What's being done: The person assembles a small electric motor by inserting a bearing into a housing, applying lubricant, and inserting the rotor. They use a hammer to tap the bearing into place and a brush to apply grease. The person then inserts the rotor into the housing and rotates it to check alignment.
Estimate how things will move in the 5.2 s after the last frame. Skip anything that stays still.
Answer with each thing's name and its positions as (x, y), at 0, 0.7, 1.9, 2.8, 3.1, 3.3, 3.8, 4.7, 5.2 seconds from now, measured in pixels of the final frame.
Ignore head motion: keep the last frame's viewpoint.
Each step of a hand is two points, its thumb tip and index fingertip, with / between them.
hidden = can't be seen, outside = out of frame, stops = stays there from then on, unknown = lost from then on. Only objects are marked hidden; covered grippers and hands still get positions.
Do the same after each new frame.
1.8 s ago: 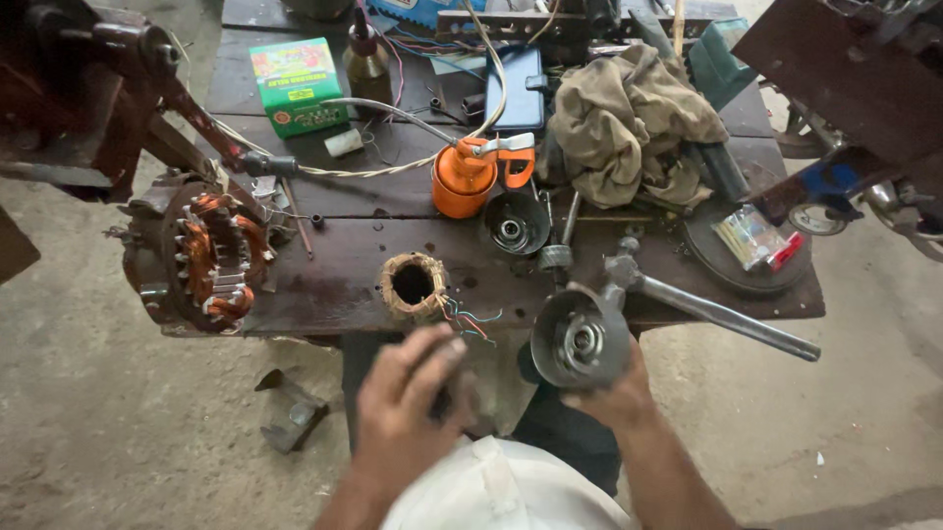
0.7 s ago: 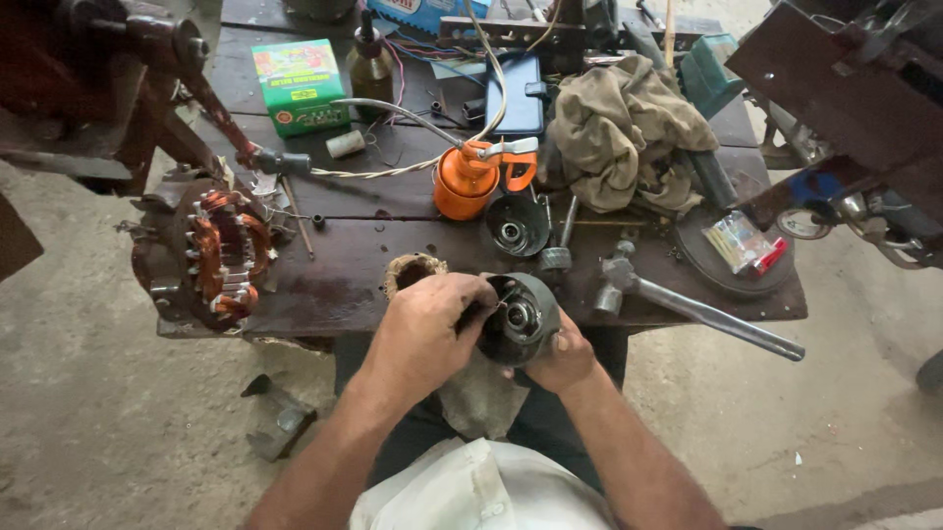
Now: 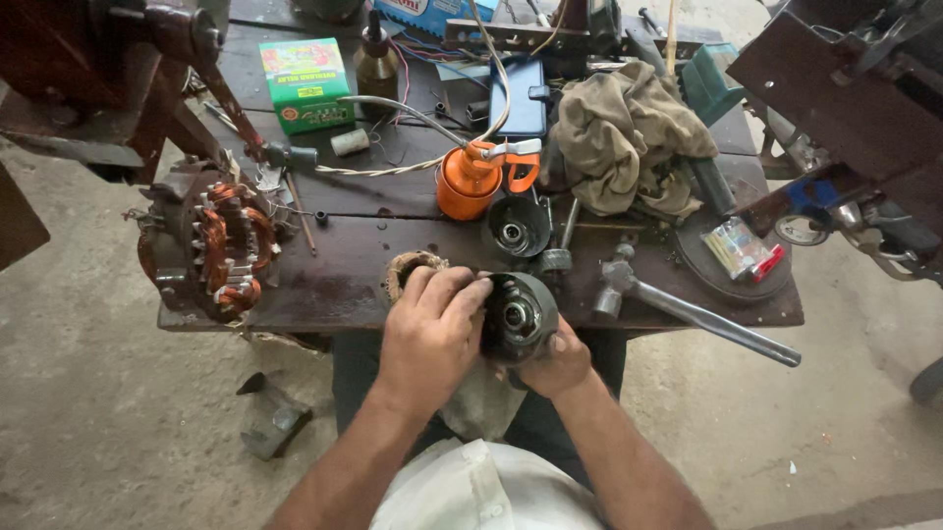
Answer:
grey metal motor end housing: (517, 317) (511, 318) (512, 319) (464, 321) (456, 319) (454, 316) (464, 316) (501, 300) (505, 310)
left hand: (475, 308)/(486, 280) (478, 321)/(489, 302) (480, 309)/(487, 286) (461, 311)/(434, 255) (454, 303)/(423, 250) (454, 306)/(420, 248) (462, 305)/(430, 245) (496, 303)/(485, 274) (484, 299)/(488, 278)
right hand: (558, 341)/(500, 285) (551, 346)/(491, 287) (543, 344)/(504, 302) (482, 331)/(480, 268) (481, 325)/(486, 288) (478, 316)/(479, 292) (489, 302)/(488, 287) (530, 278)/(513, 270) (527, 278)/(512, 276)

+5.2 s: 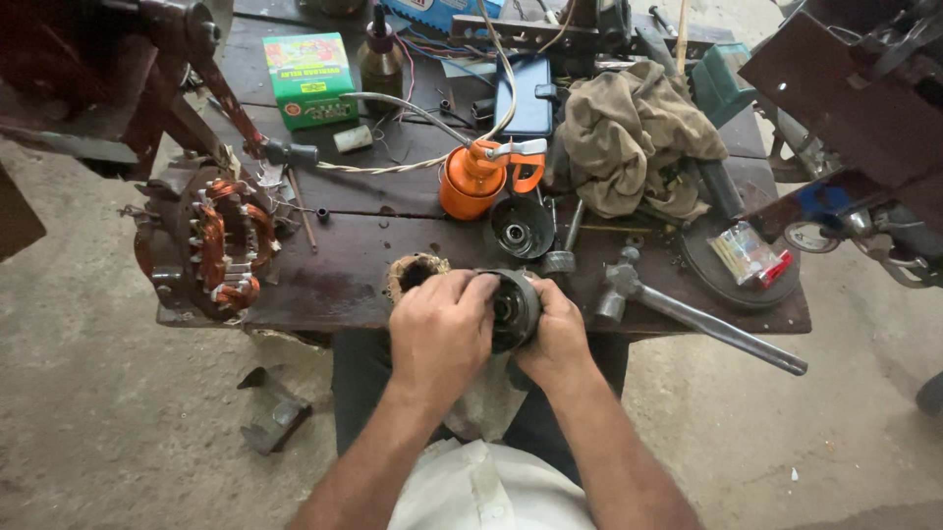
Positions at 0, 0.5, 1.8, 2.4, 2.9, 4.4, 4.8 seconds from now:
grey metal motor end housing: (508, 309) (512, 310) (510, 310) (493, 316) (489, 316) (428, 286) (427, 287)
left hand: (488, 298)/(492, 276) (490, 304)/(494, 277) (494, 305)/(495, 287) (478, 317)/(477, 299) (480, 382)/(434, 320) (459, 331)/(415, 236) (449, 324)/(420, 243)
right hand: (531, 278)/(516, 275) (532, 279)/(514, 279) (533, 277)/(514, 276) (521, 290)/(503, 285) (518, 279)/(499, 275) (510, 288)/(498, 282) (511, 325)/(504, 327)

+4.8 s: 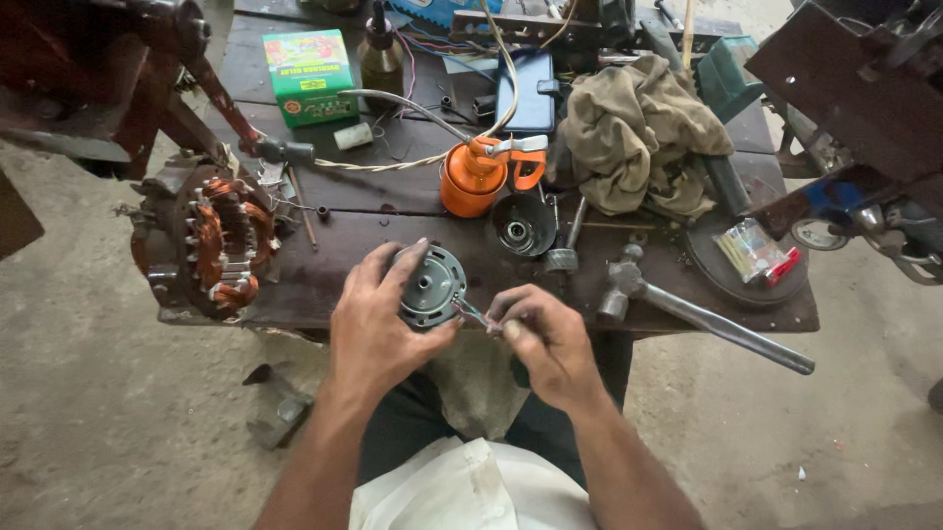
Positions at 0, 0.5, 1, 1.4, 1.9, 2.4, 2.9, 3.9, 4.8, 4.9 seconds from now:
grey metal motor end housing: (429, 286) (430, 284) (425, 281) (426, 280) (443, 297) (444, 301) (438, 283) (465, 301) (446, 305) (446, 298)
small copper-wound stator with lead wires: hidden hidden hidden hidden (490, 317) (485, 329) (464, 332) (505, 327) (486, 308) (486, 306)
left hand: (451, 322)/(422, 241) (445, 324)/(427, 245) (441, 322)/(422, 246) (443, 318)/(410, 237) (469, 346)/(423, 256) (381, 306)/(448, 291) (377, 290)/(450, 274) (413, 296)/(452, 265) (418, 297)/(423, 305) (413, 299)/(415, 310)
right hand: (513, 324)/(506, 326) (485, 346)/(486, 286) (471, 300)/(465, 289) (459, 335)/(470, 255) (444, 356)/(487, 257) (444, 364)/(512, 271) (436, 366)/(503, 272) (450, 364)/(517, 271) (468, 343)/(477, 279) (459, 346)/(482, 277)

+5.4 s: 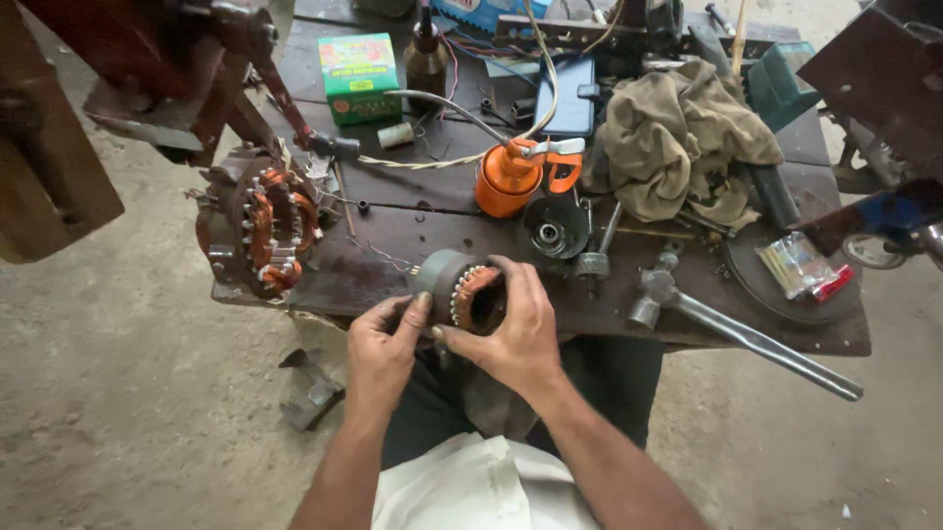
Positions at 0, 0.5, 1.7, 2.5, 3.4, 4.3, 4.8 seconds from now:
small copper-wound stator with lead wires: (474, 297) (469, 301) (446, 305) (448, 302) (445, 304) (445, 306) (471, 312)
left hand: (421, 301)/(432, 302) (424, 307)/(420, 282) (404, 302)/(404, 279) (391, 318)/(385, 251) (419, 308)/(421, 243) (431, 319)/(420, 245) (422, 327)/(430, 254)
right hand: (441, 333)/(494, 260) (442, 332)/(494, 257) (421, 334)/(476, 260) (426, 333)/(481, 260) (430, 339)/(479, 261) (436, 340)/(479, 259) (446, 344)/(500, 274)

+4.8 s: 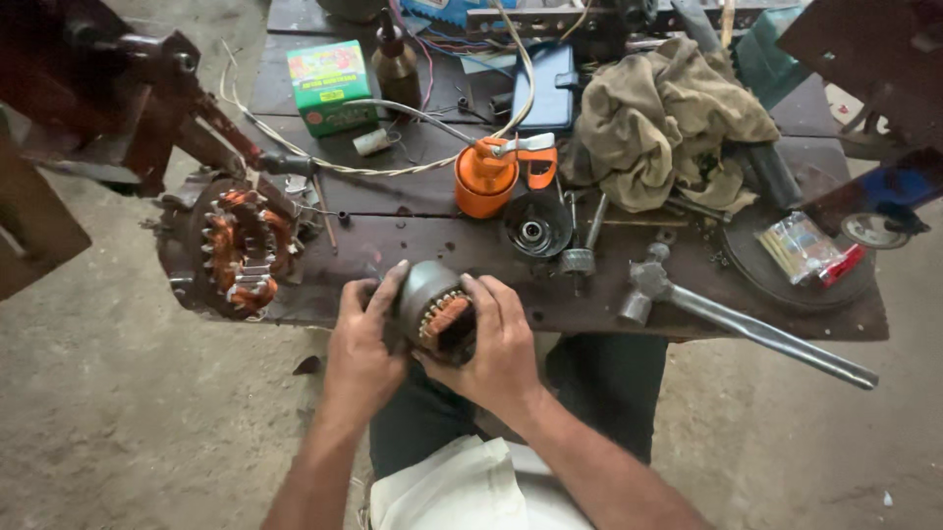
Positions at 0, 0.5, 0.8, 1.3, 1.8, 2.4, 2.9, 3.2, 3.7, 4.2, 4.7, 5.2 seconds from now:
grey metal motor end housing: (427, 289) (426, 298) (419, 292) (392, 301) (392, 285) stops
small copper-wound stator with lead wires: (446, 321) (454, 330) (443, 328) (418, 297) (417, 296) (424, 298) (424, 299) (414, 301) stops
steel rotor with shaft: (578, 259) (578, 259) (578, 259) (578, 259) (578, 259) (597, 274) (489, 305) (434, 295) (420, 301) stops
left hand: (401, 339)/(401, 266) (425, 336)/(410, 282) (411, 324)/(401, 278) (372, 283)/(387, 274) (369, 290)/(378, 277) (380, 294)/(383, 272) stops
right hand: (424, 355)/(470, 282) (430, 363)/(469, 289) (425, 364)/(461, 285) (410, 345)/(446, 252) (570, 270)/(607, 239) (581, 291)/(617, 260) (498, 341)/(520, 277) (430, 328)/(440, 272) (416, 333)/(428, 293) (433, 312)/(436, 295) stops

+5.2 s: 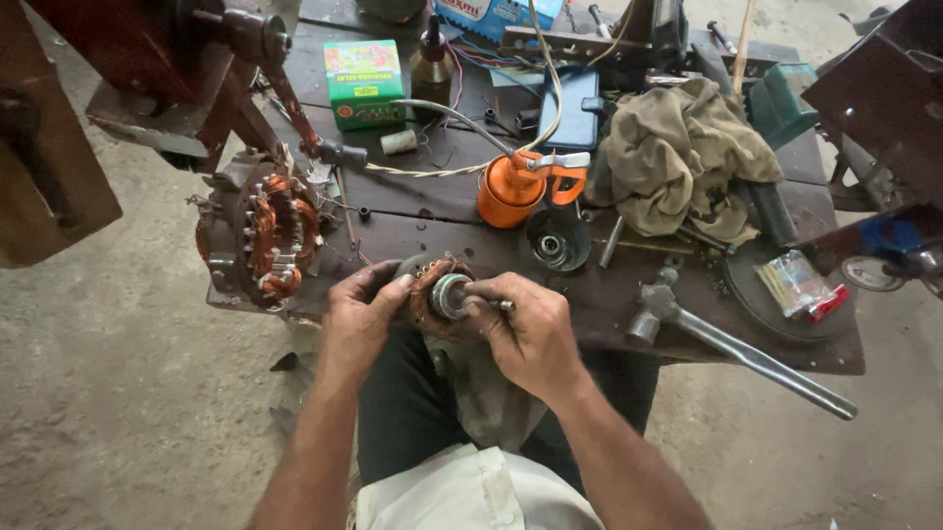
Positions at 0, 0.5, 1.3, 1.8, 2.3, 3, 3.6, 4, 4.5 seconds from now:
grey metal motor end housing: (413, 274) (412, 274) (411, 272) (410, 274) (411, 272) (416, 273) (409, 294) (425, 298) hidden
small copper-wound stator with lead wires: (433, 296) (433, 295) (434, 294) (434, 296) (435, 295) (437, 295) (429, 280) (453, 278) (453, 278)
steel rotor with shaft: (452, 296) (450, 295) (450, 293) (447, 296) (447, 295) (457, 294) (565, 295) (580, 287) (590, 285)
left hand: (404, 282)/(406, 265) (404, 280)/(409, 264) (403, 279)/(407, 266) (403, 279)/(407, 264) (402, 278)/(405, 266) (406, 281)/(411, 267) (381, 266)/(390, 264) (369, 249)/(371, 250) (500, 267)/(494, 257)
right hand: (470, 302)/(472, 289) (468, 301)/(468, 286) (461, 303)/(464, 287) (461, 306)/(458, 287) (460, 304)/(459, 286) (471, 303)/(476, 290) (643, 282)/(606, 284) (655, 289)/(624, 283) (664, 304)/(640, 292)

